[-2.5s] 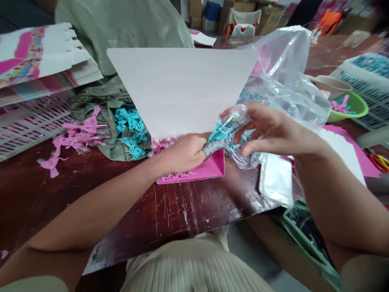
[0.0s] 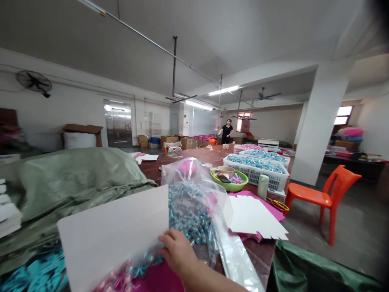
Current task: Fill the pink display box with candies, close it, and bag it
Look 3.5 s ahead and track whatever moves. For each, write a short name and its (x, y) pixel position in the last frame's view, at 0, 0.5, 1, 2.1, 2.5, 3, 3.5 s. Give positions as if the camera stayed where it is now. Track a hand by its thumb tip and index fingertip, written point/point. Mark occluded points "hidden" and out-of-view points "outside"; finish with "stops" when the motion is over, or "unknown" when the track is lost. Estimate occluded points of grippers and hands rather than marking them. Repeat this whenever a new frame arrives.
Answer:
clear candy tube with blue cap: hidden hidden hidden hidden (195, 251) outside outside
right hand: (160, 251)/(158, 241) (163, 247)/(163, 242) (195, 249)/(196, 248) outside (190, 256)/(191, 261) outside outside

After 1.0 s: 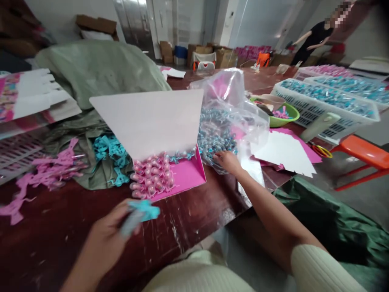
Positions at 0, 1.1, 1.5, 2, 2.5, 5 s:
blue candy toy with clear tubes: (143, 211) (187, 206) (192, 200) (188, 194) (191, 204) hidden
clear candy tube with blue cap: hidden hidden (215, 158) (207, 186) (200, 197) hidden
left hand: (156, 211)/(157, 219) (184, 210)/(191, 211) (189, 204)/(191, 210) (195, 203)/(193, 196) (186, 208)/(186, 214) unknown
right hand: (214, 157)/(214, 157) (199, 208)/(196, 197) (210, 160)/(210, 163) (211, 187)/(205, 180) (202, 205)/(203, 209) (222, 146)/(224, 140)

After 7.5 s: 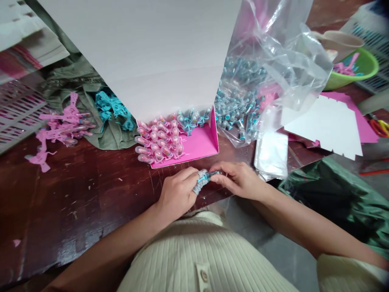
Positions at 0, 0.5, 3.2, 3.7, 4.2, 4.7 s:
clear candy tube with blue cap: hidden hidden hidden hidden (229, 148) (203, 184)
right hand: (212, 178)/(210, 178) (219, 148)/(220, 163) unknown

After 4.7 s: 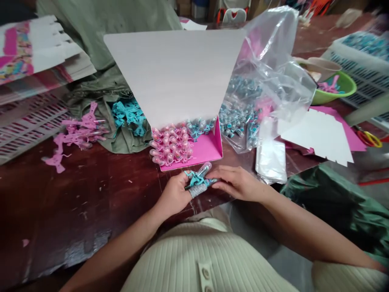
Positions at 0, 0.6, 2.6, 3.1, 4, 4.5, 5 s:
blue candy toy with clear tubes: hidden hidden hidden hidden (198, 189) (202, 178) (194, 173)
clear candy tube with blue cap: hidden hidden hidden hidden (205, 188) (207, 176) (198, 164)
left hand: (207, 188)/(203, 181) (203, 181)/(200, 176) unknown
right hand: (214, 187)/(205, 179) (214, 175)/(215, 179) unknown

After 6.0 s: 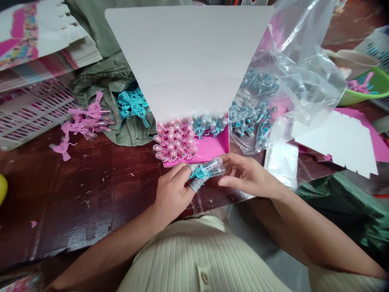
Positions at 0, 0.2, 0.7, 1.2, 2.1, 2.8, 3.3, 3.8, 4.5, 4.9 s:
blue candy toy with clear tubes: (204, 171) (206, 168) (214, 136) (203, 137) hidden hidden hidden hidden hidden hidden
blue candy toy with clear tubes: hidden hidden hidden hidden hidden hidden hidden (121, 153) (206, 177) (207, 174)
left hand: (199, 176)/(196, 180) (200, 173)/(199, 173) (186, 136)/(197, 125) (187, 136)/(199, 127) (137, 134)/(152, 115) (94, 113)/(86, 104) (146, 107)/(139, 97) (122, 166)/(121, 146) (201, 180)/(210, 181) (199, 177)/(209, 175)
right hand: (219, 177)/(216, 171) (216, 173)/(215, 173) (220, 138)/(220, 134) (205, 136)/(210, 136) (220, 113)/(216, 103) unknown

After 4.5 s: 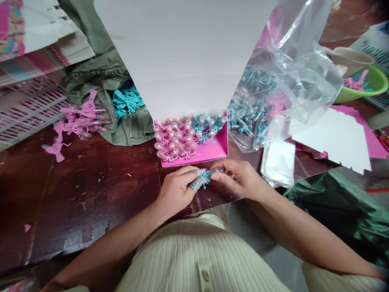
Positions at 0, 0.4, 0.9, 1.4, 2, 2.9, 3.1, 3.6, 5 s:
blue candy toy with clear tubes: (204, 177) (205, 174) (201, 165) (210, 161) (204, 164) (222, 170) (226, 171) (227, 173) hidden
clear candy tube with blue cap: (215, 172) (215, 169) (205, 154) (215, 152) (206, 154) (225, 159) (229, 160) (231, 161) hidden
clear candy tube with blue cap: hidden hidden (245, 129) (226, 163) (215, 165) (233, 169) (237, 170) (243, 175) hidden
left hand: (199, 180)/(209, 181) (197, 177)/(207, 174) (209, 172)/(206, 167) (216, 170)/(208, 172) (209, 173)/(205, 165) unknown
right hand: (213, 177)/(212, 174) (214, 182)/(212, 166) (243, 134)/(241, 129) (225, 169)/(220, 161) (324, 163)/(312, 171) (370, 195)/(360, 188) (319, 185)/(326, 168) (244, 185)/(239, 162) unknown

